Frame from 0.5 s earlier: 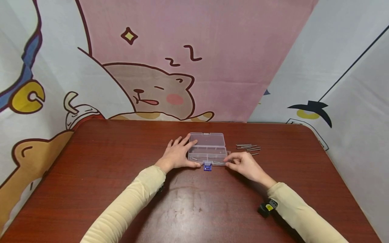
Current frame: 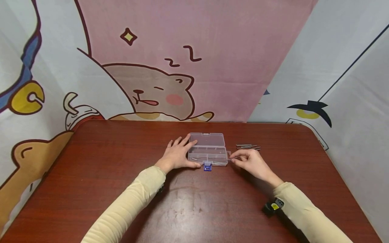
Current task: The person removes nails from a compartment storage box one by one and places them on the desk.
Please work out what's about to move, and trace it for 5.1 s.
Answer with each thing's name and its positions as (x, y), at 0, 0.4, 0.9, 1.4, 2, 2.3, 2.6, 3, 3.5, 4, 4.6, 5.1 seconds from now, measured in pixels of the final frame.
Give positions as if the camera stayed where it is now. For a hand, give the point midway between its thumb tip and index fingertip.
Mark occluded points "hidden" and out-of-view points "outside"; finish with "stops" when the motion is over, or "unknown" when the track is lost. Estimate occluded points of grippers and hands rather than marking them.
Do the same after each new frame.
long silver nail: (224, 161) (233, 159) (246, 156) (253, 152) (252, 152) (252, 152) (252, 152) hidden hidden hidden hidden hidden
right hand: (236, 160) (243, 158) (256, 156) (264, 153) (263, 152) (263, 152) (262, 152) (255, 155) (250, 158) (247, 155) (238, 156) (230, 160)

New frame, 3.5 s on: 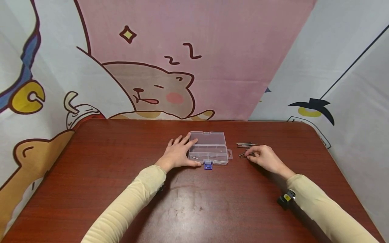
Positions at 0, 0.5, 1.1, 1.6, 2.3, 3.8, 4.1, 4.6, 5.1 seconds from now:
long silver nail: hidden hidden hidden (219, 162) (220, 162) (222, 159) (226, 157) (236, 154) (248, 151)
right hand: (251, 157) (248, 154) (239, 155) (231, 159) (227, 164) (234, 159) (238, 158) (247, 155) (258, 151)

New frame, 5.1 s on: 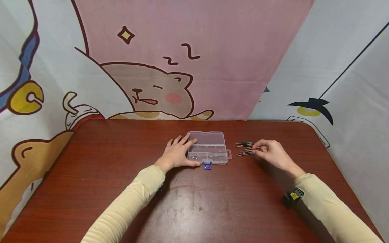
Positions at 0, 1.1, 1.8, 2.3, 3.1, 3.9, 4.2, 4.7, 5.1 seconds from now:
right hand: (258, 150) (263, 154) (262, 153) (252, 155) (234, 157) (225, 165) (225, 165) (225, 163) (225, 162)

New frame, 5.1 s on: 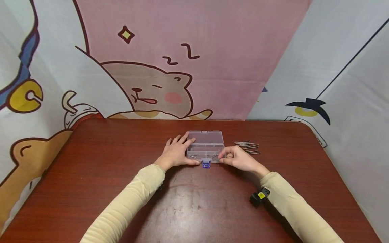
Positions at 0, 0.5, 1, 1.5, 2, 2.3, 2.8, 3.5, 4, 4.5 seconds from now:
long silver nail: (215, 159) (218, 157) (225, 157) (233, 155) (240, 153) (242, 154) (244, 156) hidden hidden (250, 155)
right hand: (224, 161) (228, 157) (236, 157) (244, 155) (250, 153) (253, 154) (253, 156) (246, 155) (229, 157) (221, 160)

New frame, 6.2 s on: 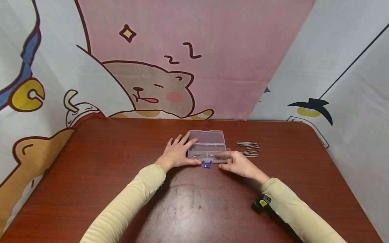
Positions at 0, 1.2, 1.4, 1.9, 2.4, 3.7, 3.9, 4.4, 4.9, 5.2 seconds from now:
short silver nail: hidden hidden hidden hidden hidden (208, 158) (207, 157) (208, 156) (220, 155) (229, 158)
right hand: (222, 162) (219, 160) (218, 159) (213, 161) (214, 162) (211, 159) (211, 158) (212, 157) (224, 156) (235, 158)

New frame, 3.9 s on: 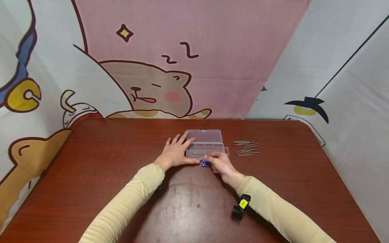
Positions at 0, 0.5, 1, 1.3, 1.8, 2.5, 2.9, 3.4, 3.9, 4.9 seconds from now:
short silver nail: (205, 156) (206, 155) (218, 154) (227, 157) (236, 161) hidden hidden hidden hidden hidden
right hand: (209, 157) (210, 156) (222, 154) (232, 157) (241, 162) (238, 157) (226, 155) (217, 159) stops

